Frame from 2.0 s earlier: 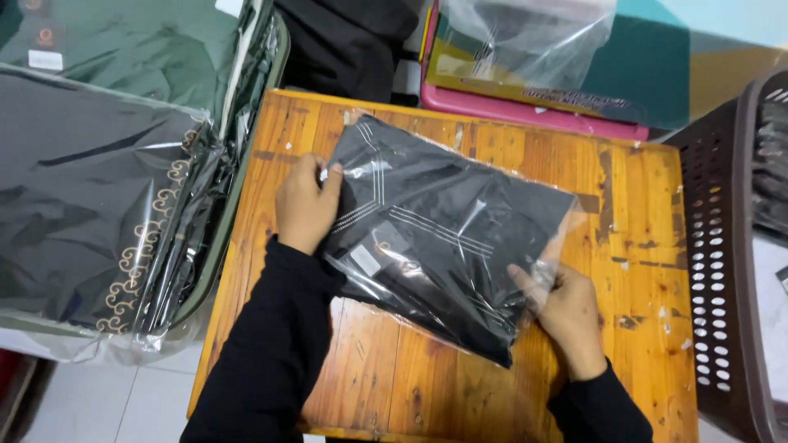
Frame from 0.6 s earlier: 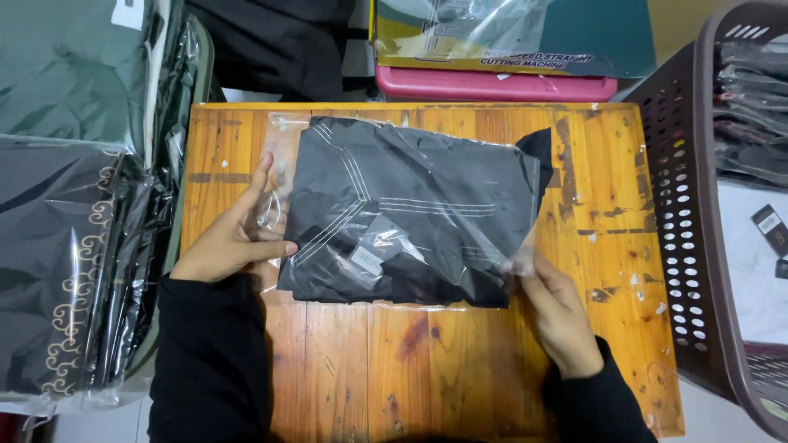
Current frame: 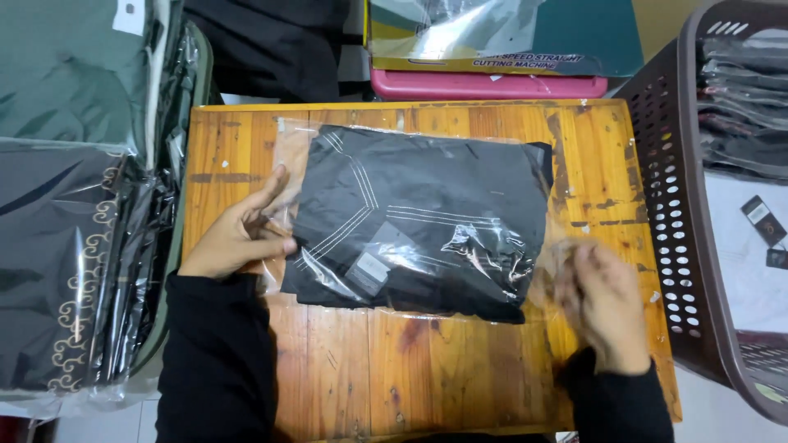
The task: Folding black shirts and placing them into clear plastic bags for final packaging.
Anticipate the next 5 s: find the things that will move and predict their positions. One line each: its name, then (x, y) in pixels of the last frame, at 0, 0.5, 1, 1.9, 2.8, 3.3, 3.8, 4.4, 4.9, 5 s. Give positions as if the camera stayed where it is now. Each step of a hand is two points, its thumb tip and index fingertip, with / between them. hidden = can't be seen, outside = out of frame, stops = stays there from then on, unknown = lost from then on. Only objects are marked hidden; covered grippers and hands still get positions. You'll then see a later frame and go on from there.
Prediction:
black shirt with white stitching: (416, 224) (410, 219) (481, 221) (477, 233) stops
crinkled clear plastic bag: (409, 221) (387, 221) (310, 230) (249, 313) (339, 384) (352, 327) (358, 329) (351, 349) (381, 368) (361, 394)
left hand: (293, 239)/(285, 169) (266, 215)/(257, 160) (174, 227)/(155, 173) (152, 440)/(109, 422) outside/(295, 442) (275, 420)/(195, 410) (302, 388)/(230, 343) (306, 423)/(235, 380) outside outside
right hand: (575, 252)/(551, 251) (502, 240)/(514, 208) (545, 241)/(560, 193) (420, 374)/(411, 313) (471, 389)/(449, 372) (452, 318)/(475, 267) (443, 306)/(455, 262) (444, 378)/(428, 303) (488, 292)/(471, 303) (471, 312)/(465, 312)

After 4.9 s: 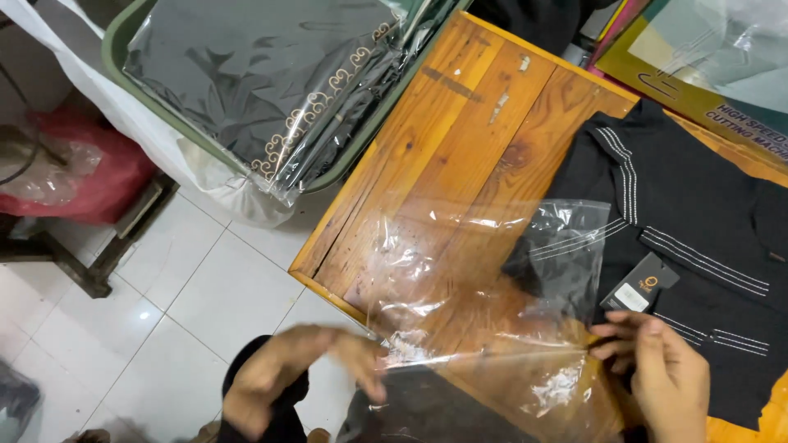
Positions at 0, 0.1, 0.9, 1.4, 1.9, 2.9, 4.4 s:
crinkled clear plastic bag: (480, 320) (480, 324) (554, 230) (515, 248) (497, 254) (501, 245) (327, 251)
left hand: (285, 408)/(341, 326) (339, 319)/(351, 301) (358, 228)/(331, 209) (413, 310)/(402, 277) (398, 292)/(396, 297) (377, 248)/(384, 226) (235, 271)/(201, 238)
right hand: (647, 319)/(609, 320) (608, 327)/(594, 325) (752, 236)/(783, 217) (649, 307)/(643, 293) (601, 328)/(578, 305) (597, 231)/(619, 203) (414, 286)/(411, 248)

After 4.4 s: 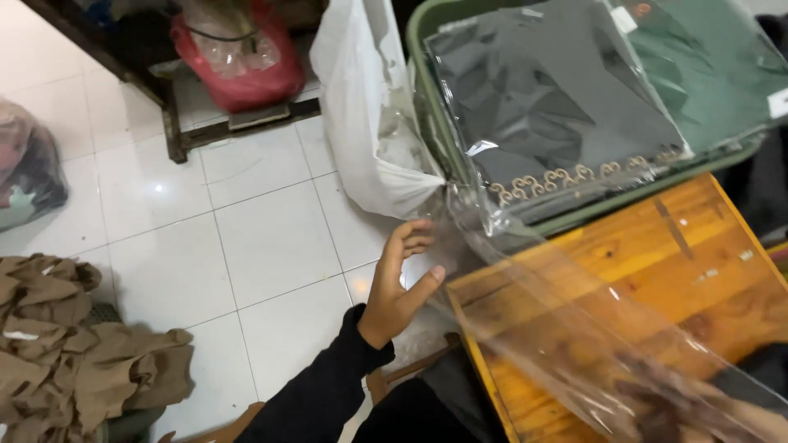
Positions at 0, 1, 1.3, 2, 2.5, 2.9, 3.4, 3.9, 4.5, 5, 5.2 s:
black shirt with white stitching: (763, 388) (763, 388) (763, 388) (763, 388) (763, 388) (763, 388) outside outside outside outside outside
crinkled clear plastic bag: (554, 320) (408, 159) (399, 128) hidden hidden hidden hidden hidden hidden hidden hidden
left hand: (445, 273)/(427, 223) (388, 111)/(382, 70) (394, 127)/(392, 125) (407, 106)/(401, 93) (389, 142)/(393, 126) (655, 363)/(650, 341) outside outside outside outside outside
right hand: (624, 409)/(639, 373) (401, 150)/(421, 106) (400, 157)/(409, 112) (397, 189)/(402, 176) (421, 262)/(428, 270) outside outside outside outside outside outside

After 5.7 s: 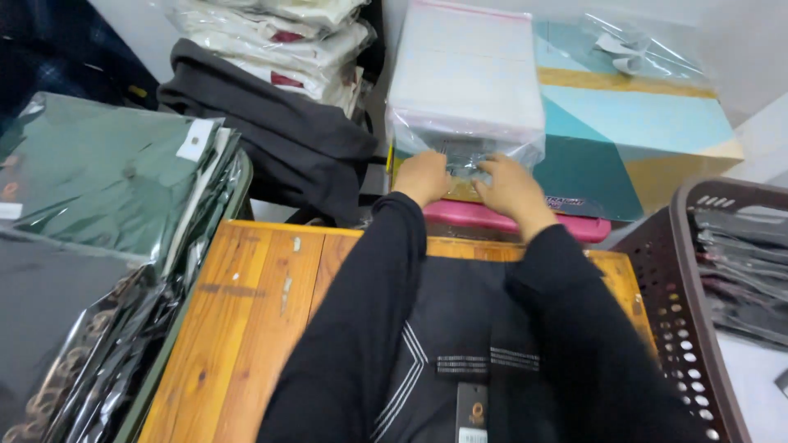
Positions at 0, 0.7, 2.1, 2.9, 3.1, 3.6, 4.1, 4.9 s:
black shirt with white stitching: (468, 351) (468, 351) (490, 402) (501, 405) (499, 405) (493, 410) outside outside
smooth clear plastic bag: hidden hidden (367, 346) (290, 361) (290, 378) (218, 442) (243, 416) (270, 338)
left hand: (447, 178)/(440, 174) (419, 159)/(424, 108) (255, 353)/(274, 351) outside/(325, 384) outside/(283, 436) outside (426, 422)/(366, 353) (366, 430)/(371, 377)
right hand: (476, 183)/(479, 169) (494, 169)/(504, 129) (518, 356)/(488, 312) outside/(551, 431) (553, 417)/(542, 369) (456, 359)/(451, 311) (472, 400)/(466, 346) outside/(486, 432)

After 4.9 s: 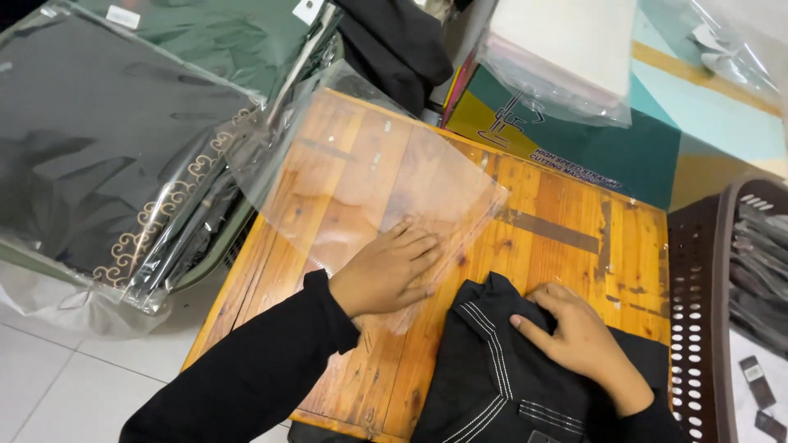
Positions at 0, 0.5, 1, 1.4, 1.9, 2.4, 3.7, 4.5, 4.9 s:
smooth clear plastic bag: (363, 197) (366, 191) (374, 187) (392, 175) (497, 123) (446, 180) (448, 174) (413, 199) (410, 189)
left hand: (432, 290)/(443, 252) (424, 277)/(440, 244) (413, 245)/(449, 222) (436, 282)/(464, 256) (394, 285)/(369, 268) (392, 224)/(392, 195) (349, 159)/(315, 114) (486, 295)/(481, 239) (457, 270)/(470, 237)
right hand: (513, 320)/(527, 318) (497, 313)/(513, 309) (513, 270)/(512, 259) (474, 216)/(493, 193) (438, 210)/(426, 206) (417, 288)/(405, 282) (487, 278)/(473, 265) (484, 276)/(481, 249) (515, 309)/(520, 281)

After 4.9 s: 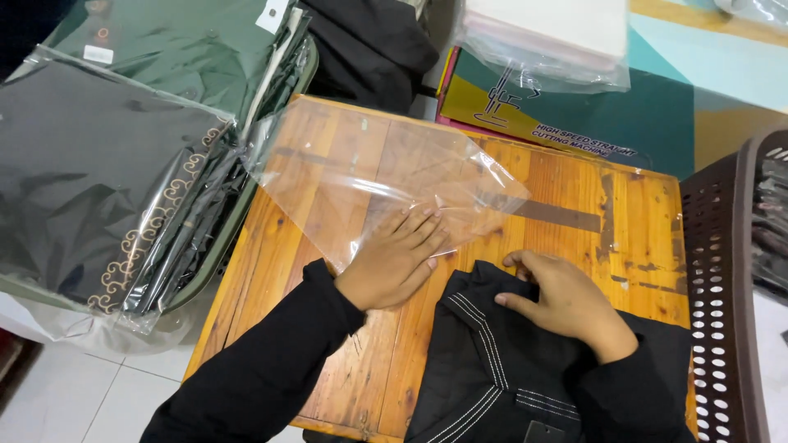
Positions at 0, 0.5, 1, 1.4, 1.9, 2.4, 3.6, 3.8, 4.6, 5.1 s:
black shirt with white stitching: (542, 381) (540, 380) (517, 327) (518, 325) (511, 319) (516, 315) (528, 315) (529, 312) (525, 299) (525, 295)
smooth clear plastic bag: (382, 185) (372, 178) (375, 184) (389, 181) (387, 181) (388, 181) (392, 205) (397, 195) (408, 189) (408, 190)
left hand: (437, 262)/(450, 226) (431, 255)/(452, 226) (436, 269)/(461, 236) (439, 279)/(468, 250) (438, 276)/(468, 244) (443, 286)/(472, 255) (378, 316)/(356, 325) (382, 309)/(373, 318) (391, 306)/(378, 308) (395, 307)/(385, 309)
right hand: (504, 296)/(508, 266) (498, 302)/(493, 282) (509, 230)/(514, 210) (502, 227)/(527, 193) (509, 222)/(553, 165) (500, 202)/(518, 195) (450, 350)/(434, 324) (448, 336)/(437, 312) (410, 309)/(406, 281) (406, 338)/(395, 297)

